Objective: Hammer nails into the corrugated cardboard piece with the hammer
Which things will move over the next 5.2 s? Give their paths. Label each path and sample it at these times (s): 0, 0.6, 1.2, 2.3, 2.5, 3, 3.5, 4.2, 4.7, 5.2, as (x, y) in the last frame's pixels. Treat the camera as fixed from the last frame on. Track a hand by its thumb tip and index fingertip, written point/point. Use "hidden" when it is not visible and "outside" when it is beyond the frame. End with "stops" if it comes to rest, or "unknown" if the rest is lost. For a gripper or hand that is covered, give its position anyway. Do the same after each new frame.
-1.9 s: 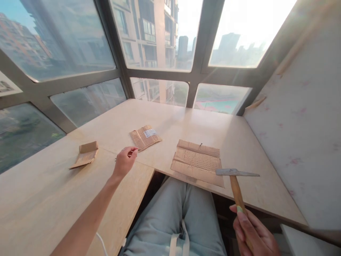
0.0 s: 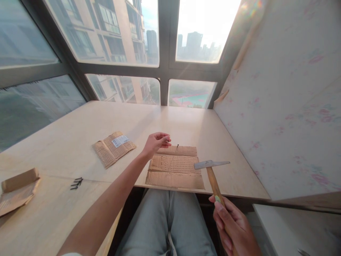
wooden-handled hammer: (215, 186) (214, 187) (214, 187) (213, 186) (213, 184) (213, 175) (196, 153) (195, 153) (192, 156) (193, 152)
small black nail: (169, 141) (172, 140) (175, 144) (177, 146) stops
left hand: (171, 136)/(169, 137) (176, 142)/(174, 141) (176, 144)/(177, 142) (175, 145)/(177, 145) (176, 146)/(177, 144) (176, 146)/(177, 147) (176, 146)/(177, 148) (176, 147)/(177, 150) stops
right hand: (216, 202)/(209, 199) (214, 201)/(208, 199) (213, 200)/(207, 197) (212, 199)/(206, 196) (212, 198)/(207, 195) (211, 187)/(207, 185) (195, 157)/(200, 166) (193, 156)/(198, 165) stops

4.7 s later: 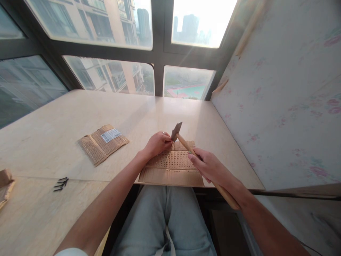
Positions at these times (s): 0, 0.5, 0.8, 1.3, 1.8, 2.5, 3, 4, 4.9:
left hand: (172, 142)/(172, 147) (172, 142)/(172, 147) (172, 143)/(170, 149) (172, 142)/(173, 146) (163, 150)/(162, 142) (173, 162)/(169, 149) (168, 140)/(169, 139) (172, 141)/(173, 141) (170, 142)/(173, 144)

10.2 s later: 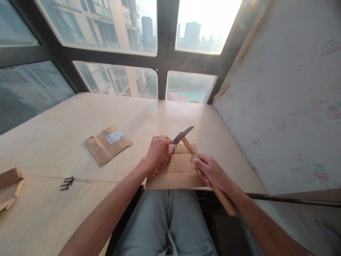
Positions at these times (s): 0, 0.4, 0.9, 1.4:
small black nail: hidden hidden (172, 143) (164, 139)
left hand: (174, 147)/(172, 148) (171, 144)/(172, 146) (169, 144)/(174, 145) (164, 136)/(166, 135)
right hand: (192, 159)/(199, 168) (193, 158)/(198, 167) (192, 157)/(197, 165) (193, 156)/(192, 160)

